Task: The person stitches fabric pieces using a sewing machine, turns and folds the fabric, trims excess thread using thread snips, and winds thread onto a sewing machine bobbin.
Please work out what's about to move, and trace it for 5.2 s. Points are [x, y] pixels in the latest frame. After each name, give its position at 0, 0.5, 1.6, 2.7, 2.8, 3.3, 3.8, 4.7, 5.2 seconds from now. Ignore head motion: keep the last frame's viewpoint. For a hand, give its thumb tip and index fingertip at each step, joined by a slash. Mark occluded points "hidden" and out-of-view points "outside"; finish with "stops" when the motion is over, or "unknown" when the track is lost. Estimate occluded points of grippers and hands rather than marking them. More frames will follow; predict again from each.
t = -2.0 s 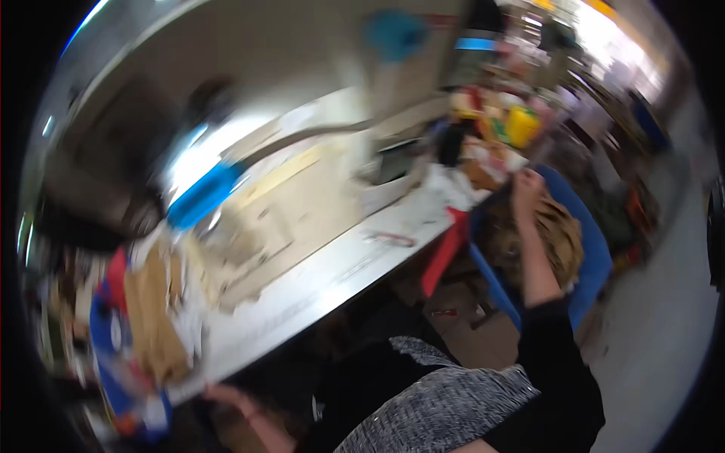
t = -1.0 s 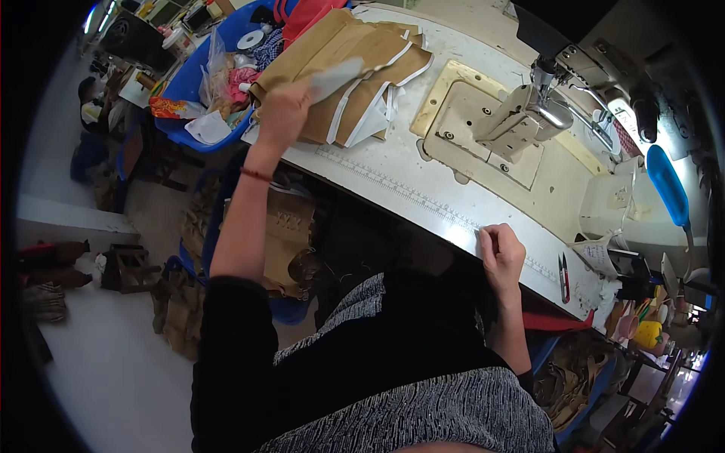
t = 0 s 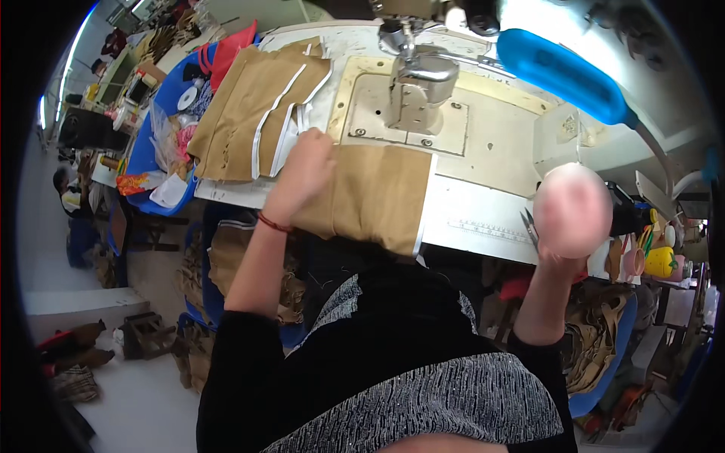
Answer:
tan suede boot upper with laces: [368, 195] [362, 210] [390, 187] [391, 190] [392, 190] [383, 190] [385, 191] [397, 170] [417, 159]
left hand: [331, 161]/[327, 153] [327, 182]/[323, 176] [371, 96]/[367, 96] [379, 97]/[375, 91] [380, 97]/[376, 94] [368, 97]/[371, 88] [376, 97]/[372, 99] [373, 69]/[376, 64] [353, 247]/[355, 246]
right hand: [560, 180]/[557, 178] [491, 88]/[482, 77] [455, 95]/[460, 92] [606, 197]/[608, 184] [606, 198]/[608, 186] [425, 103]/[412, 77] [444, 115]/[468, 82] [473, 106]/[475, 94] [450, 205]/[446, 181]

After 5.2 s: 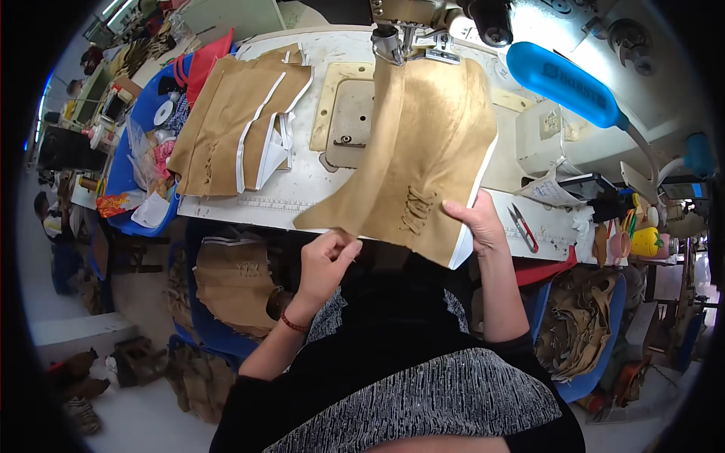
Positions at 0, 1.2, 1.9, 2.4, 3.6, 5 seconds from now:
tan suede boot upper with laces: [417, 159] [418, 165] [418, 149] [427, 133] [427, 109] [440, 64]
left hand: [353, 246]/[354, 246] [345, 221]/[346, 189] [352, 167]/[356, 141] [365, 131]/[370, 109] [384, 115]/[392, 112] [378, 48]/[381, 54]
right hand: [449, 204]/[445, 180] [479, 219]/[466, 171] [491, 165]/[472, 127] [500, 130]/[483, 98] [504, 138]/[489, 112] [513, 100]/[500, 116]

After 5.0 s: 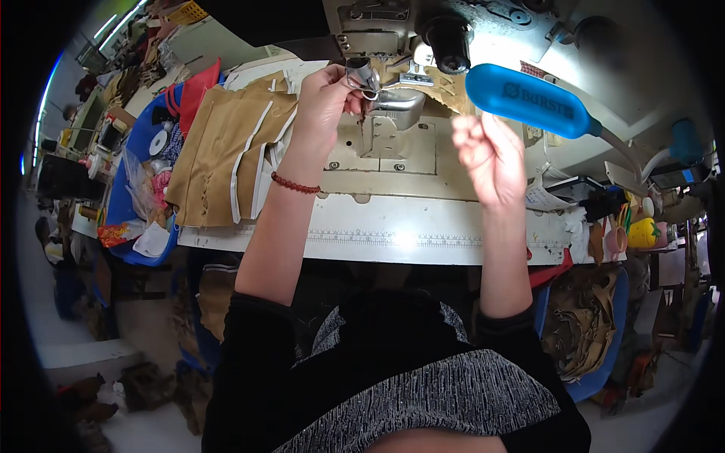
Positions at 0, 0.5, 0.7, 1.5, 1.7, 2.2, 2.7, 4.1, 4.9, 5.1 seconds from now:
tan suede boot upper with laces: [419, 85] [394, 89] [387, 93] [386, 175] [392, 179] [407, 217] [394, 209] [394, 157] [382, 207] [393, 198]
left hand: [359, 75]/[362, 80] [364, 95]/[364, 100] [376, 116]/[363, 138] [385, 251]/[366, 271] [377, 257]/[354, 268] [387, 147]/[398, 122] [376, 144]/[370, 147] [319, 139]/[313, 130] [356, 280]/[346, 228] [358, 271]/[345, 218]
right hand: [492, 115]/[480, 132] [527, 94]/[488, 80] [519, 93]/[506, 82] [494, 164]/[497, 152] [441, 122]/[448, 82] [426, 135]/[437, 114] [417, 136]/[419, 123] [508, 108]/[535, 87] [470, 217]/[448, 189] [476, 212]/[457, 182]

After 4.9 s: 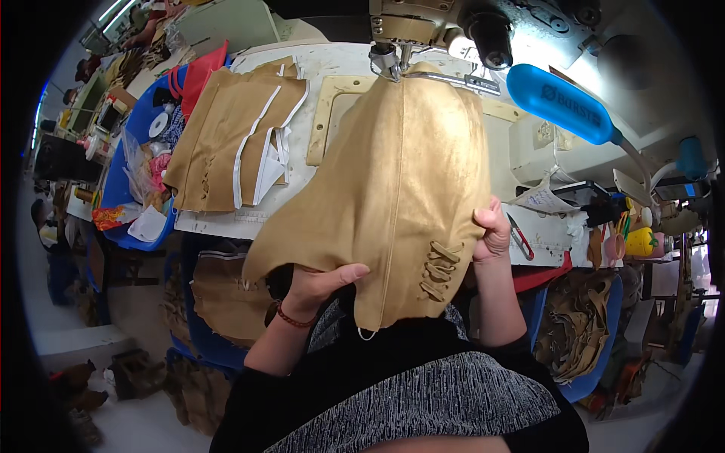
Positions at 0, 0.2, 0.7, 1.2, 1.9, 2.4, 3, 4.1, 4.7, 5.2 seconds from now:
tan suede boot upper with laces: [391, 198] [404, 190] [409, 167] [415, 136] [421, 127] [423, 125] [422, 126] [437, 132] [431, 127] [427, 114]
left hand: [362, 273]/[353, 218] [364, 264]/[353, 209] [353, 201]/[350, 164] [367, 136]/[365, 105] [394, 147]/[386, 111] [402, 147]/[404, 127] [398, 146]/[401, 127] [392, 126]/[400, 139] [395, 149]/[394, 164] [392, 125]/[391, 141]
right hand: [479, 213]/[457, 184] [485, 209]/[467, 177] [482, 155]/[469, 135] [489, 105]/[482, 89] [505, 126]/[496, 121] [475, 126]/[457, 105] [520, 126]/[475, 95] [503, 133]/[483, 113] [514, 129]/[497, 101] [513, 112]/[506, 90]

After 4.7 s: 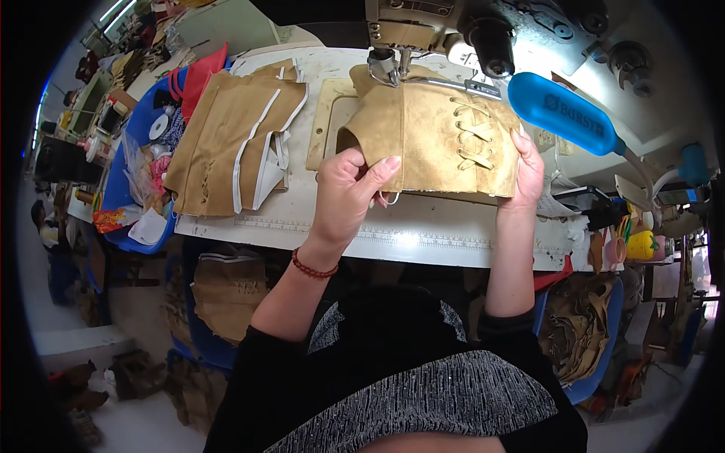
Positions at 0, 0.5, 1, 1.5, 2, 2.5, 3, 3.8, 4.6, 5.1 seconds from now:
tan suede boot upper with laces: [431, 134] [427, 120] [428, 100] [437, 78] [383, 66] [358, 57] [337, 60] stops
tan suede boot upper with laces: [222, 142] [222, 142] [222, 142] [222, 142] [222, 142] [222, 142] [222, 142] [339, 217] [380, 236] [394, 185]
left hand: [394, 156]/[394, 170] [391, 131]/[391, 147] [394, 103]/[395, 118] [365, 73]/[372, 80] [377, 12]/[400, 12] [366, 86]/[362, 90] [231, 214]/[227, 193] [375, 242]/[375, 239] [376, 187]/[374, 181] [391, 98]/[390, 99]
right hand: [514, 135]/[498, 106] [514, 117]/[507, 94] [524, 91]/[506, 79] [518, 81]/[505, 71] [527, 68]/[515, 52] [465, 96]/[466, 80] [420, 210]/[420, 210] [448, 189]/[444, 189] [393, 182]/[392, 153] [444, 95]/[456, 107]

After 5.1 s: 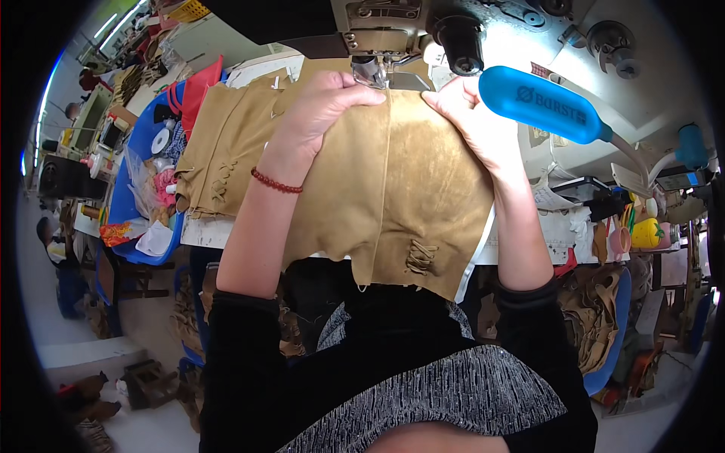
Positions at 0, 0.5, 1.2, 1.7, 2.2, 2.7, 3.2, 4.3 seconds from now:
tan suede boot upper with laces: [391, 187] [390, 184] [390, 181] [390, 181] [387, 186] [375, 194] [371, 218] [398, 173]
left hand: [379, 102]/[378, 103] [373, 87]/[375, 80] [377, 88]/[374, 85] [380, 90]/[379, 85] [308, 135]/[307, 128] [339, 246]/[353, 232] [356, 300]/[363, 260] [347, 232]/[349, 218]
right hand: [431, 94]/[444, 106] [437, 99]/[449, 93] [617, 181]/[616, 172] [603, 174]/[599, 167] [428, 111]/[428, 90] [424, 103]/[405, 71] [428, 215]/[403, 204] [487, 169]/[471, 139]

